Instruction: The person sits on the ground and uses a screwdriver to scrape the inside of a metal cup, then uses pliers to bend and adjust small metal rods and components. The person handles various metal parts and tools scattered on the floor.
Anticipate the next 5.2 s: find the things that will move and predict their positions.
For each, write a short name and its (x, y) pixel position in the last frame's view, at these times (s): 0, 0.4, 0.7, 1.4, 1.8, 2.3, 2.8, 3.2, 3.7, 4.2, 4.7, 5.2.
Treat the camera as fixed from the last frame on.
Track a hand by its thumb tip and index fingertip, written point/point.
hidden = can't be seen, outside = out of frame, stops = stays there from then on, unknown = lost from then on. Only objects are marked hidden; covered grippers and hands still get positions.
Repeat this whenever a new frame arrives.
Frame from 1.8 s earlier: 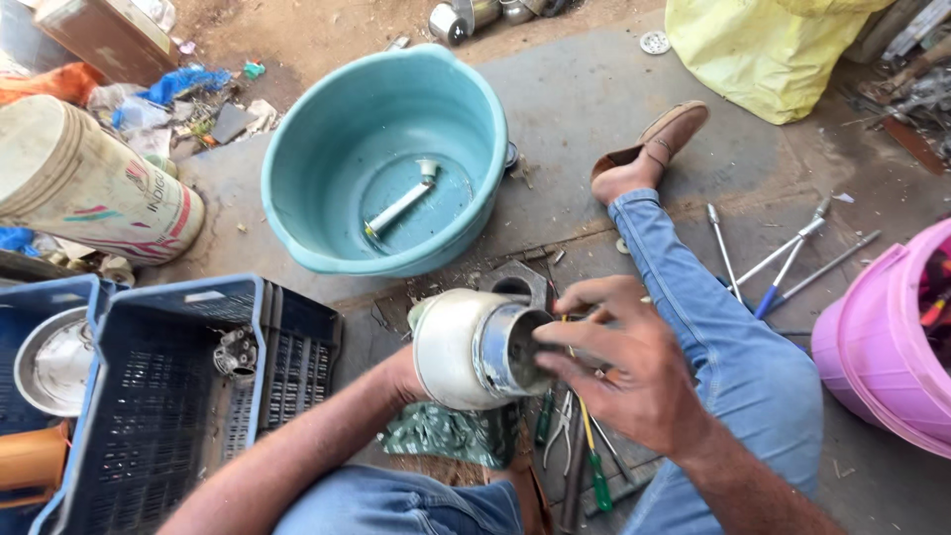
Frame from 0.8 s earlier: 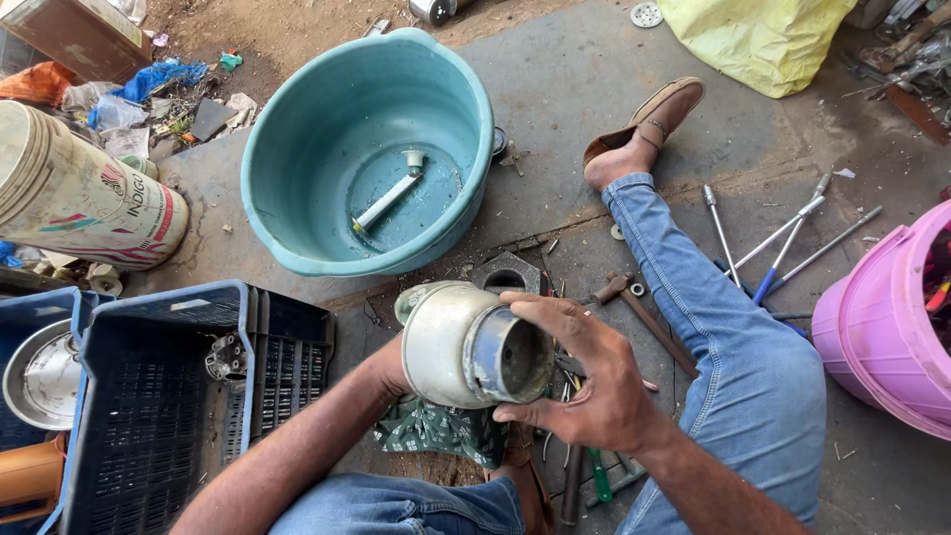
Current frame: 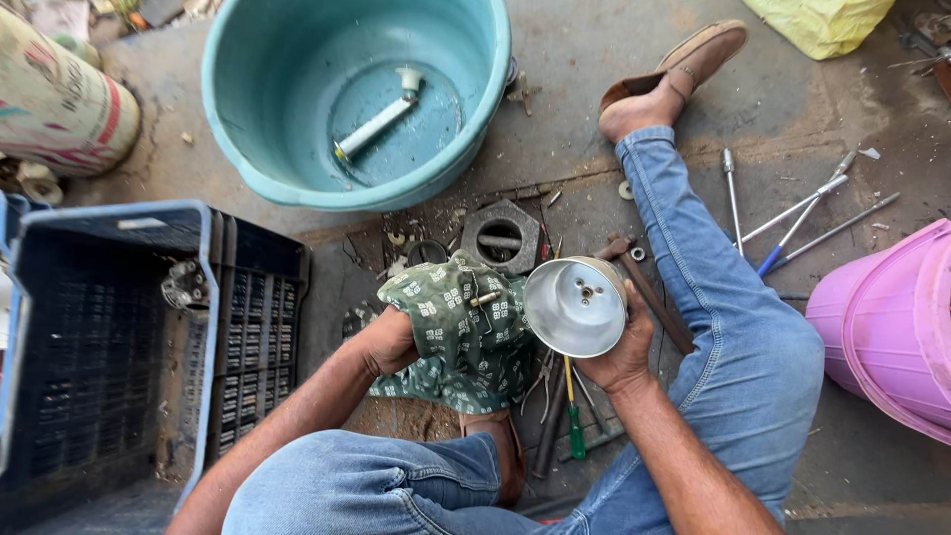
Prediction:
steel cup: (575, 306) (575, 315) (558, 325) (620, 290) (638, 286) (602, 313) (579, 331) (474, 314) (451, 327) (419, 325) (406, 322) (405, 328)
round blue-grey jar base: hidden hidden hidden hidden hidden hidden hidden hidden (411, 336) (388, 316) (364, 296) (362, 296)
green patterned cloth: (458, 330) (462, 330) (467, 334) (418, 326) (312, 323) (348, 320) (348, 305) stops
long yellow screwdriver with green handle: (572, 401) (572, 401) (572, 401) (572, 401) (572, 401) (572, 401) (572, 401) (572, 401) (578, 361) (530, 374) (448, 390) (443, 380)
left hand: (452, 305)/(469, 290) (467, 320)/(480, 311) (489, 337)/(496, 333) (386, 357)/(415, 338) (268, 310)/(273, 308) (281, 350)/(296, 314) (523, 395)/(536, 258) (473, 366)/(462, 293) (425, 356)/(420, 311) (357, 309)/(407, 293) (341, 303)/(388, 283) (343, 308)/(388, 283)
right hand: (631, 282)/(580, 268) (629, 289)/(577, 278) (619, 293)/(558, 289) (679, 272)/(624, 253) (703, 268)/(636, 246) (661, 271)/(595, 269) (569, 300)/(529, 305) (576, 334)/(588, 332) (571, 401)/(602, 392) (594, 414)/(572, 416) (551, 471)/(536, 424) (545, 465)/(528, 416)

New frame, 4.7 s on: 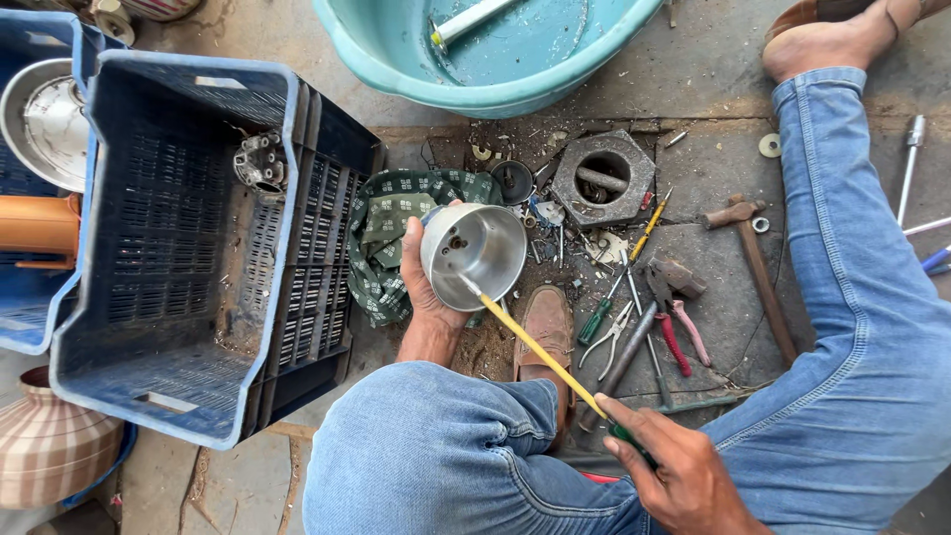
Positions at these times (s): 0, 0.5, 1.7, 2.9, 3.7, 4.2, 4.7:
steel cup: (474, 256) (474, 262) (459, 292) (456, 292) (529, 334) (546, 354) (538, 346)
round blue-grey jar base: (432, 217) (431, 218) (416, 249) (420, 250) hidden hidden hidden
long yellow screwdriver with green handle: (553, 364) (544, 342) (563, 423) (574, 405) (622, 358) (599, 374) (540, 384)
left hand: (407, 222)/(459, 207) (411, 228)/(460, 207) (379, 259)/(432, 214) (406, 244)/(422, 226) (493, 295)/(513, 291) (517, 312)/(531, 315) (507, 310)/(519, 312)
right hand: (610, 446)/(605, 395) (606, 438)/(598, 386) (635, 506)/(587, 466) (650, 494)/(618, 454) (660, 434)/(645, 397) (650, 438)/(626, 405) (644, 442)/(634, 435)

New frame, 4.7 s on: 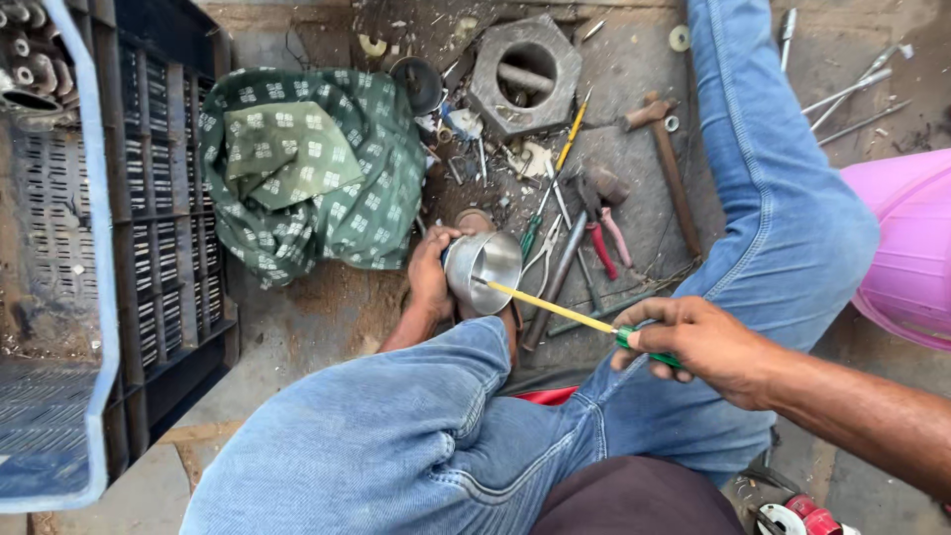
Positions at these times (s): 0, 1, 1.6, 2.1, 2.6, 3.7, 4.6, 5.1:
steel cup: (484, 272) (480, 266) (486, 274) (487, 277) (484, 274) (509, 291) (505, 284) (505, 284)
long yellow screwdriver with green handle: (580, 318) (537, 295) (586, 320) (569, 313) (563, 301) (605, 337) (579, 322) (571, 318)
left hand: (444, 239)/(457, 239) (439, 236)/(449, 235) (445, 245)/(456, 241) (447, 246)/(454, 244) (445, 244)/(452, 242) (468, 259)/(480, 253) (466, 249)/(473, 248) (467, 248)/(475, 246)
right hand: (632, 344)/(614, 339) (612, 341)/(573, 302) (636, 322)/(611, 325) (615, 335)/(595, 322) (612, 336)/(590, 308) (661, 347)/(635, 341) (633, 361)/(615, 337) (656, 379)/(624, 332)

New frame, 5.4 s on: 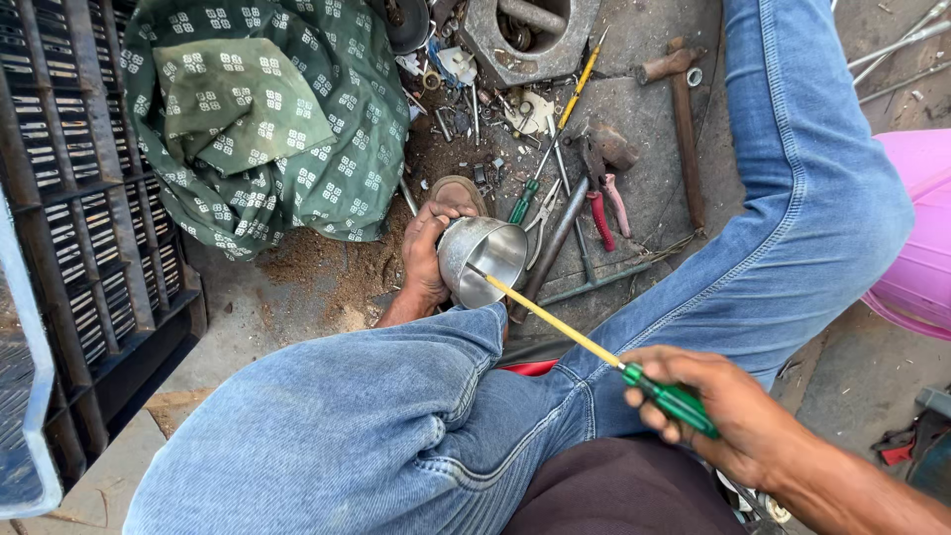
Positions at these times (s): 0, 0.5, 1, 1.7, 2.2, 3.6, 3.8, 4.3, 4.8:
long yellow screwdriver with green handle: (588, 345) (561, 333) (545, 318) (580, 338) (567, 335) (582, 331) (574, 340) (552, 324) (546, 314)
right hand: (648, 361)/(623, 362) (608, 376)/(585, 346) (613, 381)/(581, 334) (650, 382)/(628, 360) (613, 370)/(592, 344) (648, 364)/(617, 343) (620, 361)/(589, 345) (603, 374)/(580, 339) (605, 372)/(580, 329)

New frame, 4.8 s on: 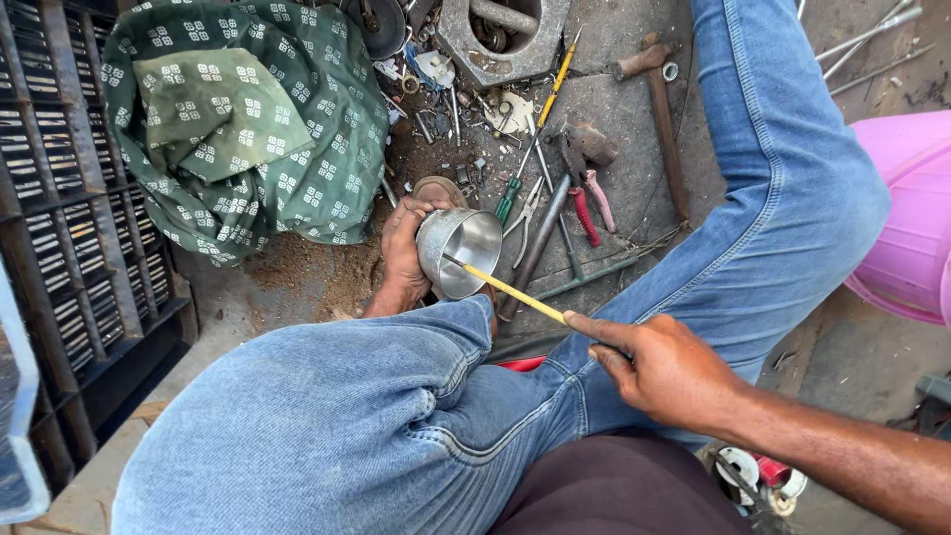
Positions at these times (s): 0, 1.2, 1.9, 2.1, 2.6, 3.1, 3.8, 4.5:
long yellow screwdriver with green handle: (529, 302) (544, 314) (555, 323) (543, 320) (533, 314) (531, 300) (548, 330) (530, 303)
right hand: (589, 355)/(564, 314) (604, 339)/(575, 322) (603, 340)/(583, 339) (590, 344)/(567, 328) (587, 360)/(567, 329) (621, 365)/(567, 318) (589, 351)/(560, 333) (622, 362)/(562, 318)

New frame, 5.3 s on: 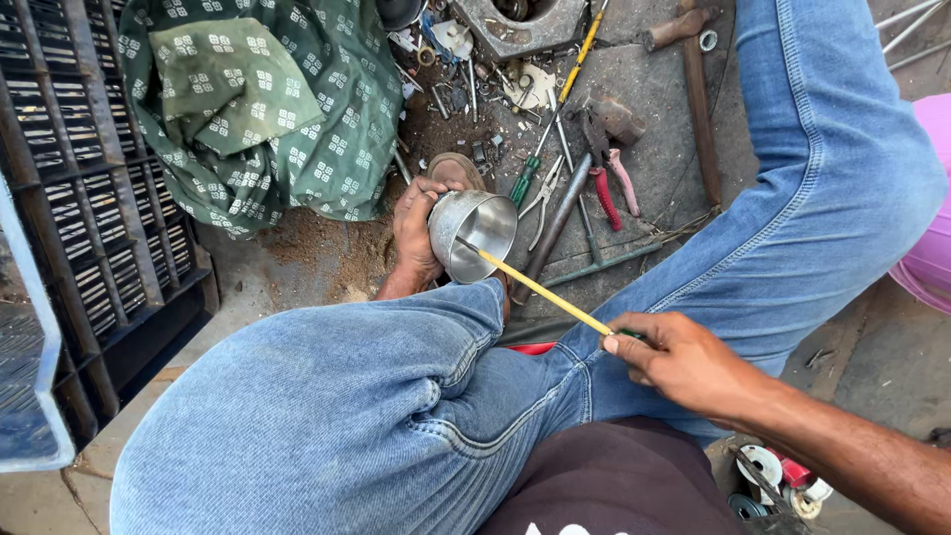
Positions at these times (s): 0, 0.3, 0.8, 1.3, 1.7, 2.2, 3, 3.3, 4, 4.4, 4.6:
steel cup: (474, 235) (473, 232) (468, 229) (432, 196) (397, 149) (444, 155) (417, 114) (422, 104) (498, 152) (565, 88) (569, 92)
long yellow screwdriver with green handle: (553, 297) (552, 276) (569, 284) (572, 254) (584, 212) (640, 168) (599, 118) (586, 111) (666, 199) stops
left hand: (432, 193)/(443, 190) (429, 190)/(441, 189) (420, 186)/(433, 185) (366, 153)/(383, 148) (314, 114)/(335, 105) (367, 132)/(374, 103) (336, 84)/(369, 88) (345, 94)/(377, 82) (378, 117)/(420, 115) (372, 130)/(411, 128) (371, 132)/(410, 131)
right hand: (610, 343)/(602, 347) (647, 328)/(625, 286) (643, 315)/(645, 318) (655, 296)/(672, 268) (670, 239)/(669, 194) (654, 190)/(657, 156) (601, 130)/(592, 119) (595, 145)/(605, 133) (474, 218)/(543, 67) (661, 56)/(531, 46) (662, 55)/(530, 54)

